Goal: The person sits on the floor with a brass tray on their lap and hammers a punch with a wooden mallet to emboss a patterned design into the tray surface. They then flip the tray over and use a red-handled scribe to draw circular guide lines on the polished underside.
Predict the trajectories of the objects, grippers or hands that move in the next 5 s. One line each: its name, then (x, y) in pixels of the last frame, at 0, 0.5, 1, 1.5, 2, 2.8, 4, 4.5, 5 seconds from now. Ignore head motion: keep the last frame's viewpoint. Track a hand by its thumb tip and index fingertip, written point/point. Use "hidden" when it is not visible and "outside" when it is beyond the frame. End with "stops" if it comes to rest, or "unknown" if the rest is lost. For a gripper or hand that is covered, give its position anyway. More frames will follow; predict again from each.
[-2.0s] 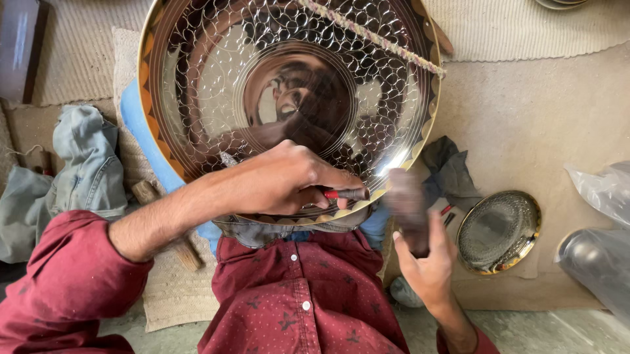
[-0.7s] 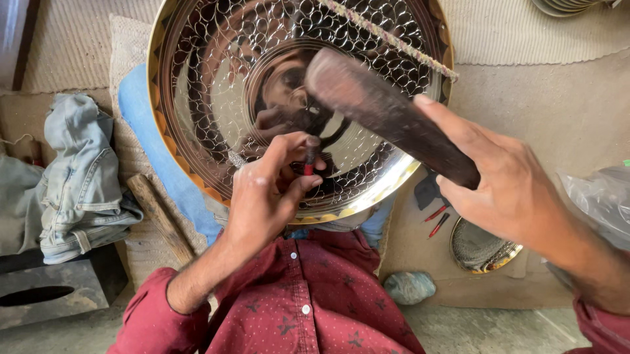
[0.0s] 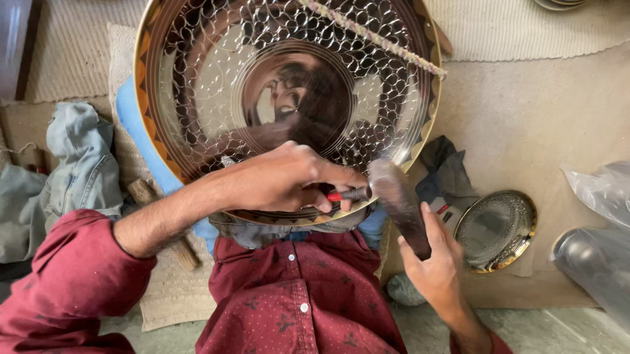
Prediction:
dark wooden mallet: (401, 208) (496, 260) (420, 199) (388, 158) (390, 121) (416, 134) (408, 212) (421, 132) (398, 134)
metal punch with red band: (348, 196) (353, 207) (352, 190) (324, 163) (282, 166) (333, 166) (357, 196) (328, 160) (300, 162)
left hand: (331, 204)/(366, 181) (328, 209)/(380, 204) (330, 197)/(371, 176) (311, 179)/(326, 142) (301, 175)/(272, 156) (322, 182)/(340, 150) (328, 188)/(377, 189) (317, 175)/(331, 142) (311, 170)/(294, 143)
right hand: (403, 240)/(427, 208) (422, 250)/(484, 241) (405, 229)/(434, 194) (420, 198)/(417, 147) (447, 146)/(402, 91) (438, 192)/(449, 119) (404, 229)/(431, 221) (432, 188)/(458, 126) (441, 167)/(397, 111)

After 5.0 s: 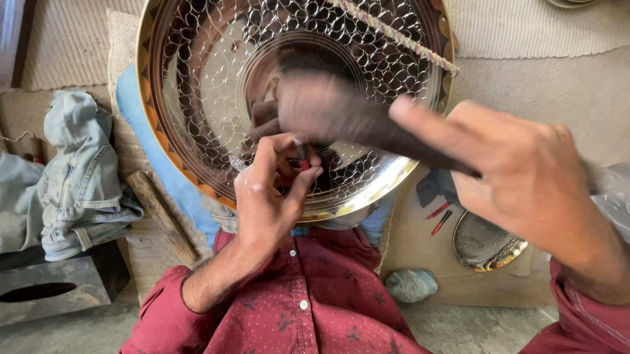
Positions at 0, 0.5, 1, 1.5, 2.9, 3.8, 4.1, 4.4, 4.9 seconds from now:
dark wooden mallet: (404, 131) (422, 167) (415, 201) (440, 141) (507, 114) (428, 204) (442, 236) (433, 220) (404, 199)
metal punch with red band: (303, 157) (361, 172) (360, 188) (335, 153) (322, 131) (362, 180) (358, 199) (362, 187) (356, 182)
left hand: (314, 165)/(297, 138) (346, 182)/(381, 157) (341, 195)/(382, 183) (316, 162)/(339, 137) (328, 151)/(325, 105) (342, 184)/(393, 171) (345, 200)/(393, 203) (338, 195)/(394, 188) (339, 187)/(386, 177)
right hand: (446, 166)/(404, 107) (431, 196)/(455, 162) (421, 216)/(446, 214) (430, 186)/(474, 128) (445, 237)/(472, 145) (404, 225)/(442, 211) (399, 227)/(441, 224) (393, 225)/(448, 213) (400, 219)/(424, 213)

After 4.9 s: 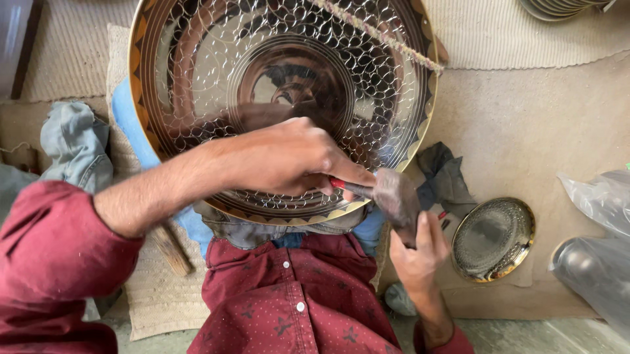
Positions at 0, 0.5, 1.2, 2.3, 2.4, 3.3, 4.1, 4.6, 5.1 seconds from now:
dark wooden mallet: (400, 206) (410, 135) (381, 111) (405, 136) (425, 125) (430, 207) (461, 197) (397, 158) (412, 64)
metal punch with red band: (350, 187) (314, 147) (292, 157) (332, 155) (339, 158) (368, 198) (361, 182) (336, 162) (287, 153)
left hand: (334, 193)/(379, 181) (306, 158)/(316, 126) (311, 171)/(286, 143) (320, 172)/(334, 133) (326, 172)/(345, 133) (347, 203)/(398, 190) (340, 190)/(384, 170) (319, 176)/(344, 145) (308, 163)/(283, 143)
right hand: (397, 227)/(420, 219) (429, 190)/(449, 137) (450, 144)/(391, 86) (459, 180)/(434, 116) (454, 186)/(458, 109) (416, 234)/(454, 209) (421, 228)/(469, 194) (447, 199)/(427, 150) (427, 139)/(448, 57)

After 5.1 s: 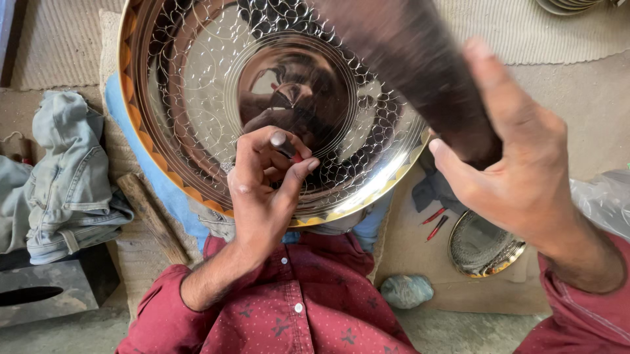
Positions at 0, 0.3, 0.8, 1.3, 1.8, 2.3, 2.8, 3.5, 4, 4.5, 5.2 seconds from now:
dark wooden mallet: (418, 64) (375, 102) (413, 151) (429, 176) (497, 247) (452, 194) (389, 146) (376, 78) (398, 105) (435, 173) (452, 231)
metal punch with red band: (286, 149) (309, 146) (342, 157) (360, 161) (365, 198) (364, 180) (328, 155) (285, 145) (318, 143) (362, 175) (361, 194)
left hand: (308, 160)/(283, 140) (317, 160)/(305, 138) (324, 166)/(352, 135) (338, 177)/(374, 146) (347, 205)/(397, 204) (338, 189)/(383, 168) (319, 168)/(335, 147) (303, 154)/(279, 133) (320, 155)/(319, 129) (327, 165)/(378, 165) (334, 194)/(386, 196)
right hand: (431, 141)/(458, 60) (452, 168)/(414, 81) (466, 199)/(452, 146) (422, 216)/(457, 171) (421, 233)/(495, 230) (415, 216)/(452, 188) (446, 186)/(429, 147) (446, 146)/(442, 63) (457, 159)/(441, 76) (427, 204)/(465, 173) (412, 221)/(458, 212)

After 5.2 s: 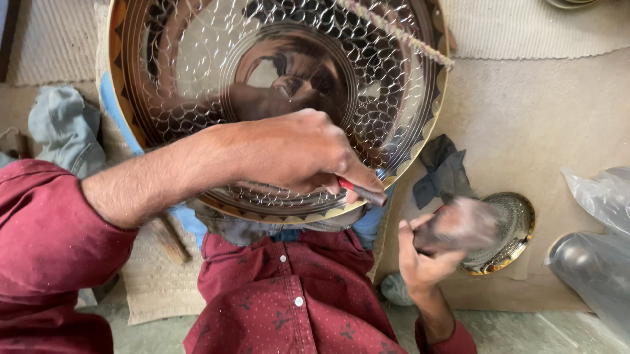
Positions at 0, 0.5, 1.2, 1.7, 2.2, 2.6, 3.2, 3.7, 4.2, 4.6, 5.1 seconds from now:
dark wooden mallet: (453, 228) (407, 154) (480, 147) (481, 171) (552, 176) (450, 146) (436, 164) (466, 190) (478, 221) (461, 185) (544, 204)
metal punch with red band: (361, 191) (342, 151) (313, 116) (366, 132) (369, 132) (373, 136) (375, 151) (372, 173) (369, 186) (373, 115) (371, 125)
left hand: (333, 191)/(387, 193) (323, 155)/(354, 131) (320, 134)/(320, 98) (353, 149)/(381, 106) (351, 150)/(386, 109) (351, 158)/(392, 118) (350, 165)/(397, 136) (347, 184)/(398, 168) (344, 191)/(399, 184) (353, 135)/(382, 90) (359, 142)/(386, 103)
right hand: (412, 218)/(460, 210) (434, 197)/(443, 155) (414, 179)/(465, 149) (405, 202)/(447, 182) (460, 191)/(568, 170) (444, 193)/(485, 153) (433, 205)/(466, 176) (419, 205)/(476, 178) (415, 211)/(471, 211) (408, 206)/(471, 189) (461, 203)/(571, 208)

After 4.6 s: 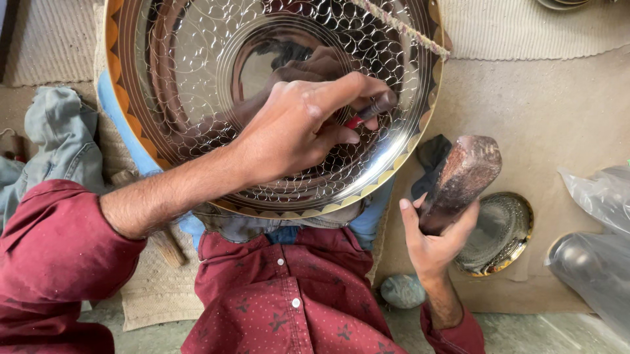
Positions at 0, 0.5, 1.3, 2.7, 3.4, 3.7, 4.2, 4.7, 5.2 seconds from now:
dark wooden mallet: (459, 184) (542, 200) (452, 175) (414, 115) (486, 152) (444, 185) (459, 227) (457, 228) (454, 205)
metal punch with red band: (370, 111) (368, 121) (381, 149) (321, 120) (366, 142) (376, 164) (373, 191) (372, 185) (371, 175)
left hand: (351, 132)/(379, 86) (357, 139)/(383, 99) (361, 160)/(414, 134) (324, 132)/(321, 92) (340, 154)/(381, 123) (347, 170)/(405, 150) (353, 195)/(402, 198) (346, 185)/(401, 189) (345, 185)/(396, 175)
right hand: (406, 205)/(469, 187) (460, 201)/(569, 203) (425, 204)/(484, 182) (470, 155)/(445, 95) (455, 188)/(488, 158) (411, 208)/(469, 187) (406, 215)/(464, 213) (403, 215)/(470, 215) (402, 215)/(457, 202)

